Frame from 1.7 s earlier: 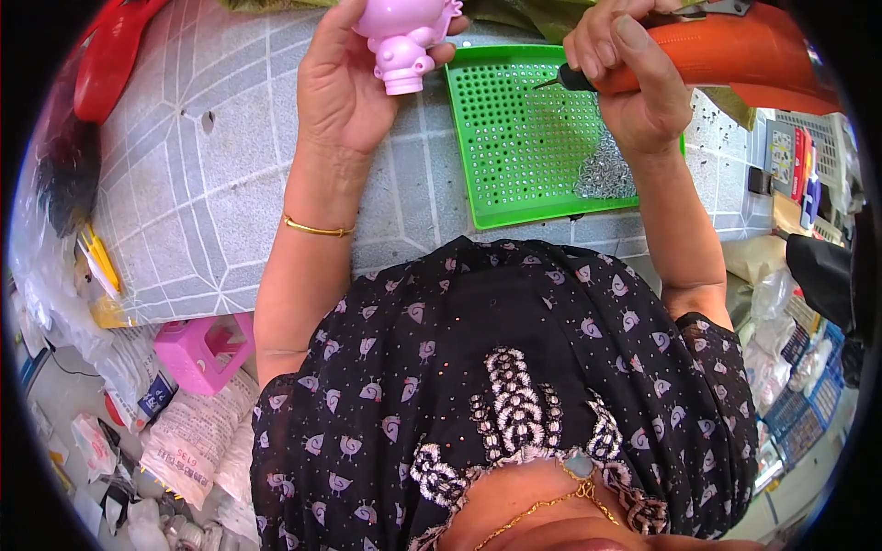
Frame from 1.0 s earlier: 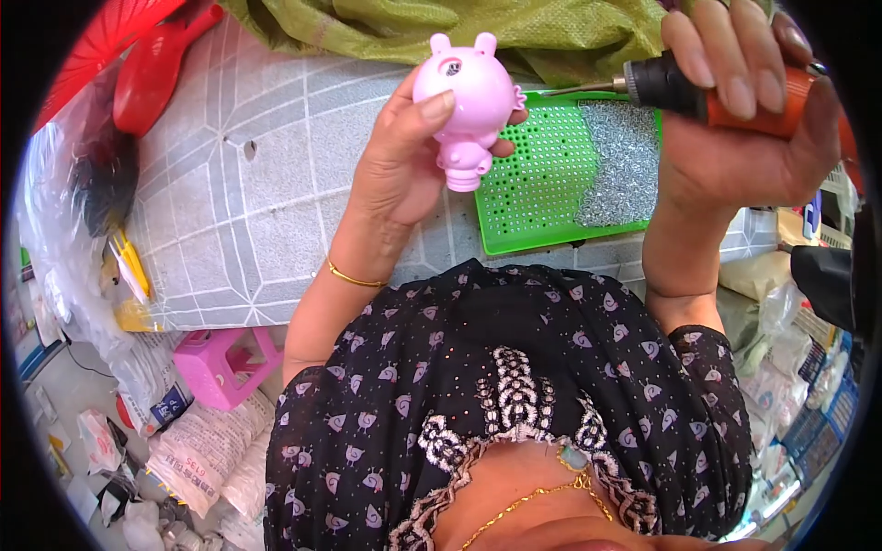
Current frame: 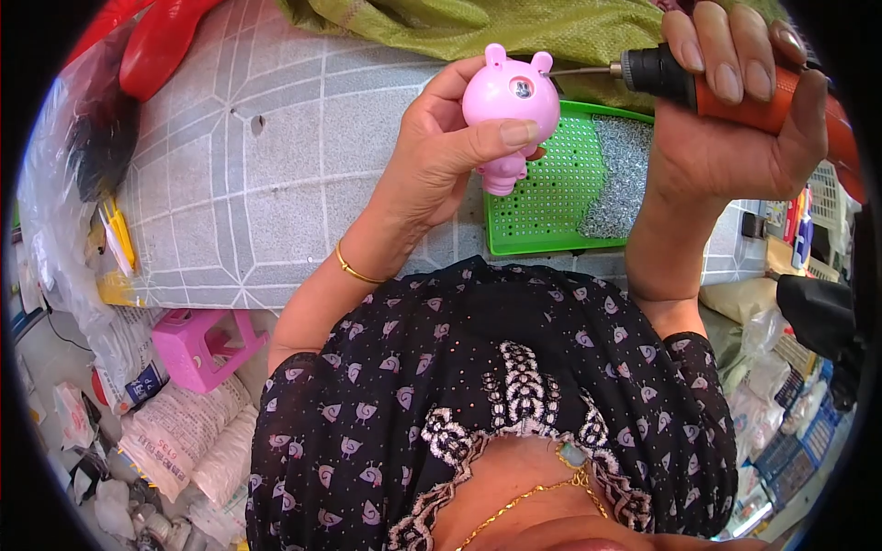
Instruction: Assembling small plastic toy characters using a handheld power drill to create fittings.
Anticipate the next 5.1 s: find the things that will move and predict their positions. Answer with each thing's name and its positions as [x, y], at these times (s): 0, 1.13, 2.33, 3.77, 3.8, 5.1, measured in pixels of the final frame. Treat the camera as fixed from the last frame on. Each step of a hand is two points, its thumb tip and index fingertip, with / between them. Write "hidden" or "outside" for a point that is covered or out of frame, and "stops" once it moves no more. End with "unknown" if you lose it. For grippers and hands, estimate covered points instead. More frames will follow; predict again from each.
pink plastic pig toy: [510, 117] [500, 112] [476, 92] [516, 122] [516, 123] [507, 114]
orange power screwdriver: [758, 96] [771, 152] [758, 110] [763, 163] [763, 163] [763, 176]
left hand: [534, 131]/[513, 66] [536, 144]/[490, 66] [482, 97]/[467, 45] [544, 152]/[503, 77] [544, 152]/[503, 78] [544, 137]/[497, 76]

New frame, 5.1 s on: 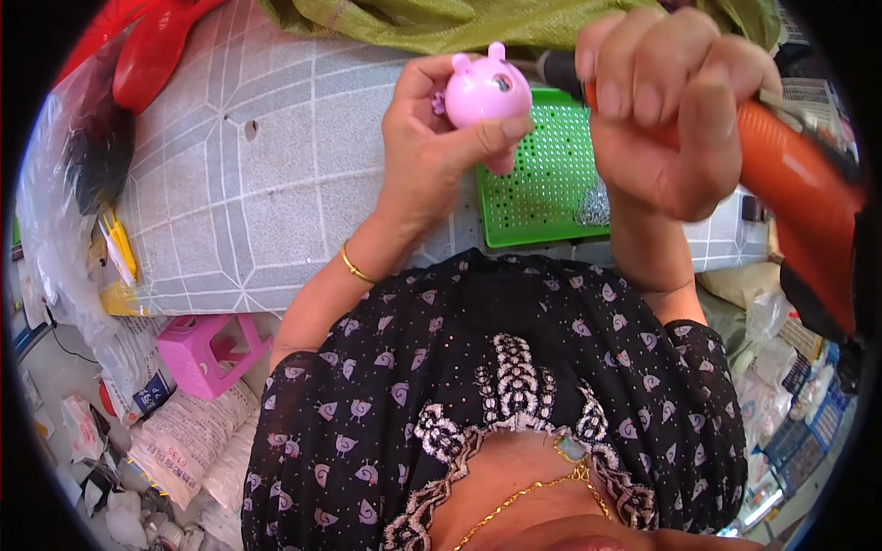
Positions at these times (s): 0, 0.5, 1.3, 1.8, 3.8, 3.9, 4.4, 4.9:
pink plastic pig toy: [489, 105] [441, 82] [447, 88] [461, 92] [477, 99] stops
orange power screwdriver: [744, 141] [698, 99] [677, 87] [740, 96] [686, 54] [685, 54] [682, 70] [670, 70]
left hand: [527, 124]/[477, 69] [438, 64]/[420, 47] [453, 73]/[435, 53] [490, 93]/[454, 49] [521, 108]/[482, 59] stops
right hand: [726, 106]/[703, 119] [682, 107]/[681, 90] [593, 54]/[618, 49] [731, 63]/[711, 72] [730, 27]/[694, 2] [733, 28]/[696, 9] [737, 41]/[694, 24] [718, 34]/[674, 21]

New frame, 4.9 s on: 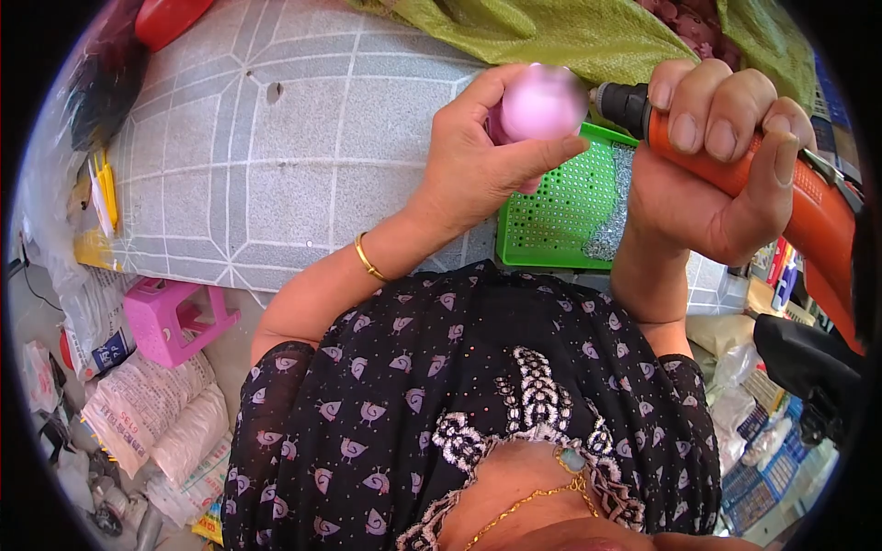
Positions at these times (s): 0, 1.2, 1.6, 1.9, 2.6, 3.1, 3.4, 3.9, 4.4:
pink plastic pig toy: [539, 116] [531, 117] [532, 116] [530, 117] [492, 83] stops
orange power screwdriver: [751, 168] [762, 218] [762, 194] [749, 180] [713, 183] [705, 175] [704, 174] [702, 181] [718, 175]
left hand: [577, 145]/[549, 80] [575, 135]/[545, 86] [576, 137]/[548, 87] [575, 137]/[545, 84] [482, 40]/[492, 33] [471, 37]/[487, 30] [469, 37]/[486, 32] [471, 40]/[488, 38] [476, 45]/[490, 41]
right hand: [792, 152]/[773, 138] [756, 175]/[735, 172] [741, 130]/[726, 158] [737, 119]/[724, 143] [670, 141]/[679, 151] [659, 133]/[671, 141] [660, 136]/[669, 142] [655, 142]/[667, 147] [691, 133]/[695, 147]

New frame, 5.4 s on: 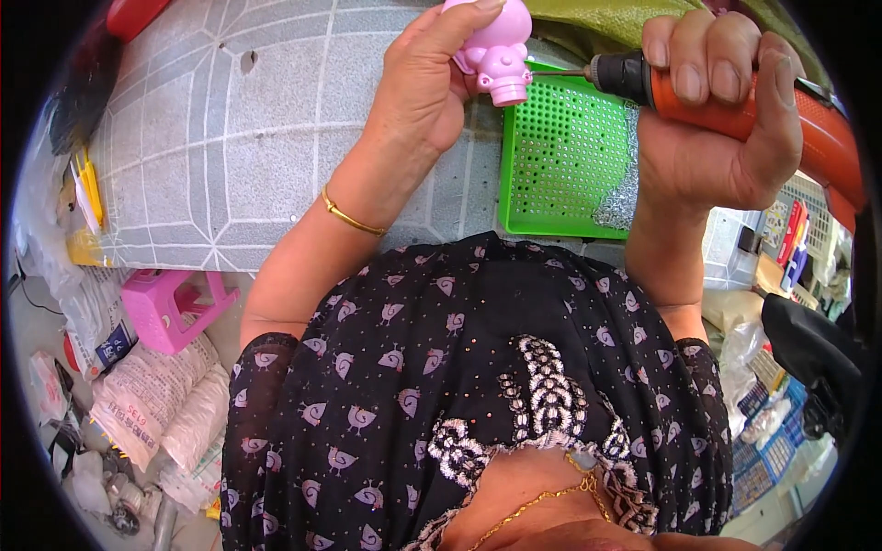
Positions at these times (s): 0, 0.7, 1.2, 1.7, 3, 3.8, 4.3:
orange power screwdriver: [758, 113] [750, 108] [748, 112] [760, 113] [727, 106] [751, 114] [725, 97]
left hand: [479, 4]/outside [475, 6]/outside [471, 5]/outside outside outside outside outside
right hand: [789, 85]/[766, 82] [736, 42]/[730, 70] [688, 18]/[691, 47] [734, 44]/[736, 63] [682, 53]/[685, 65] unknown

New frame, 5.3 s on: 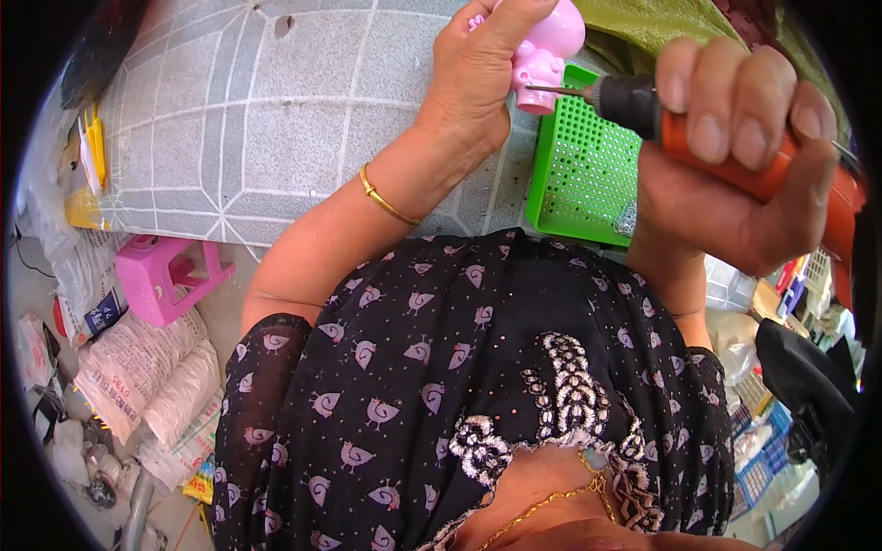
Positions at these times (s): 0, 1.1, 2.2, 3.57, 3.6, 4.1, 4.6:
pink plastic pig toy: [543, 47] [568, 40] [583, 21] stops
orange power screwdriver: [761, 160] [816, 162] [819, 173] [825, 204] stops
left hand: outside/[555, 2] [569, 59]/[583, 28] [604, 70]/[588, 56] [584, 64]/[601, 40] stops

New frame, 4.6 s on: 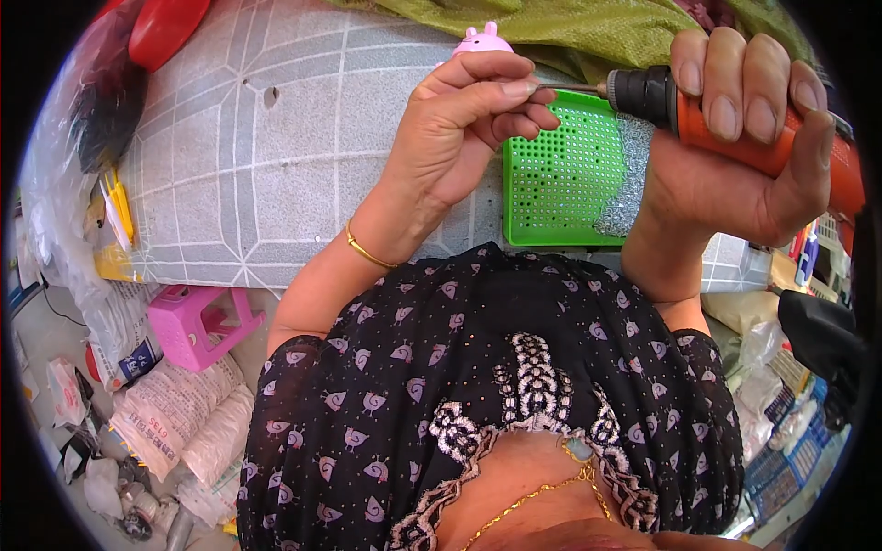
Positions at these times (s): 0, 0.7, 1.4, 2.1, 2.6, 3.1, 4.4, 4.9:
pink plastic pig toy: [484, 51] [484, 51] [484, 51] [484, 51] [484, 51] [475, 69] [502, 88] [498, 95]
orange power screwdriver: [766, 135] [765, 133] [755, 132] [752, 118] [750, 113] [774, 115] [730, 140] [723, 138]
left hand: [509, 87]/[522, 59] [505, 84]/[522, 60] [452, 96]/outside [457, 69]/[429, 2] [458, 64]/[428, 1] [507, 92]/[450, 31] [505, 49]/[498, 33] [506, 49]/[494, 46]
right hand: [827, 157]/[809, 114] [823, 143]/[804, 104] [804, 126]/[787, 82] [790, 103]/[773, 71] [780, 86]/[762, 65] [785, 45]/[766, 53] [800, 148]/[774, 98] [799, 152]/[770, 100]

